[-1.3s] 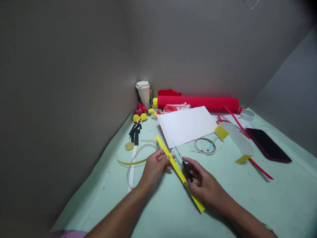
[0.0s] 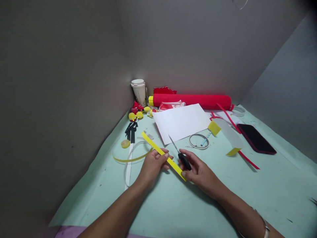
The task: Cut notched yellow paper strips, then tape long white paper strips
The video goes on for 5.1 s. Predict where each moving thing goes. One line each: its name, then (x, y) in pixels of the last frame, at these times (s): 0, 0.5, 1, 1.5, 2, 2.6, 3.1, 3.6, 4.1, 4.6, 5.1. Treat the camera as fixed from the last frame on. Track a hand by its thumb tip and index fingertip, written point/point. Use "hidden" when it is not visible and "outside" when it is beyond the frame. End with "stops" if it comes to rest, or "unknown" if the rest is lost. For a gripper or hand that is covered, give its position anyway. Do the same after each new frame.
black-handled scissors: (181, 155) (182, 154) (182, 153) (183, 153) (183, 159) (187, 166) (189, 169) (189, 172) (195, 161) (195, 160) (188, 171)
long yellow paper strip: (164, 156) (163, 151) (165, 152) (162, 151) (159, 147) (158, 146) (159, 147) (158, 147) (160, 146) (163, 146) (160, 145)
left hand: (170, 154)/(168, 152) (179, 164)/(176, 160) (181, 167)/(177, 160) (176, 163)/(172, 156) (173, 160)/(169, 151) (171, 156)/(167, 149) (172, 157)/(169, 151) (177, 159)/(175, 162) (179, 162)/(176, 166) (175, 158)/(175, 156) (172, 155)/(171, 154)
right hand: (182, 172)/(179, 151) (181, 170)/(180, 150) (182, 168)/(180, 149) (193, 153)/(182, 150) (184, 162)/(180, 155) (189, 172)/(183, 164) (192, 172)/(186, 166) (196, 173)/(182, 171) (200, 166)/(188, 159) (198, 164)/(189, 158) (191, 177)/(185, 168)

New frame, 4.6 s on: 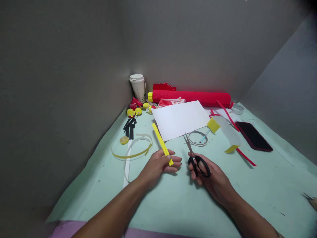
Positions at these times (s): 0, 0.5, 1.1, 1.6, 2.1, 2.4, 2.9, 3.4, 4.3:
black-handled scissors: (194, 157) (187, 168) (186, 170) (186, 171) (186, 170) (186, 170) (187, 170) (186, 170) (193, 157)
right hand: (198, 162)/(189, 155) (190, 174)/(184, 165) (190, 180)/(183, 169) (191, 180)/(183, 169) (191, 180)/(183, 169) (190, 180)/(183, 169) (191, 179)/(183, 168) (191, 180)/(183, 167) (196, 164)/(190, 152)

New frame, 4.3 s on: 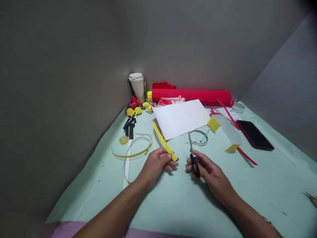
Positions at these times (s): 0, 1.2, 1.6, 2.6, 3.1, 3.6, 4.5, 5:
black-handled scissors: (193, 157) (190, 153) (190, 153) (187, 159) (204, 146) (213, 146) (228, 146) (229, 146)
long yellow paper strip: (164, 143) (170, 149) (171, 149) (171, 155) (173, 153) (168, 148) (174, 148) (175, 149)
left hand: (174, 155)/(174, 156) (183, 168)/(185, 168) (185, 170)/(186, 167) (166, 149)/(166, 149) (155, 143)/(159, 142) (151, 141)/(155, 138) (151, 144)/(153, 140) (153, 145)/(155, 141)
right hand: (196, 164)/(190, 151) (186, 169)/(189, 148) (187, 168)/(189, 149) (188, 174)/(185, 155) (202, 157)/(203, 145) unknown

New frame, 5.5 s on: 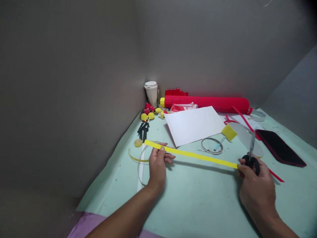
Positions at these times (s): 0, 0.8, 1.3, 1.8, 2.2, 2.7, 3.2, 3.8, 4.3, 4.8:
black-handled scissors: (250, 156) (257, 156) (257, 156) (254, 155) (229, 154) (227, 154) (225, 154) (222, 156) (212, 157) (210, 160)
long yellow paper strip: (191, 155) (196, 154) (196, 154) (195, 156) (184, 158) (182, 153) (183, 152) (182, 152) (174, 149) (164, 136)
left hand: (164, 147)/(166, 145) (160, 146)/(165, 144) (161, 145)/(165, 144) (164, 145)/(168, 143) (180, 153)/(178, 152) (171, 147)/(170, 145) (169, 146)/(168, 143) (170, 146)/(167, 142) (162, 146)/(159, 143) (150, 139)/(149, 141)
right hand: (239, 162)/(247, 154) (242, 160)/(250, 156) (241, 160)/(250, 156) (240, 160)/(249, 153) (225, 162)/(229, 152) (224, 162)/(226, 152) (222, 164)/(223, 153) (220, 164)/(220, 153) (211, 167)/(210, 157) (211, 168)/(210, 157)

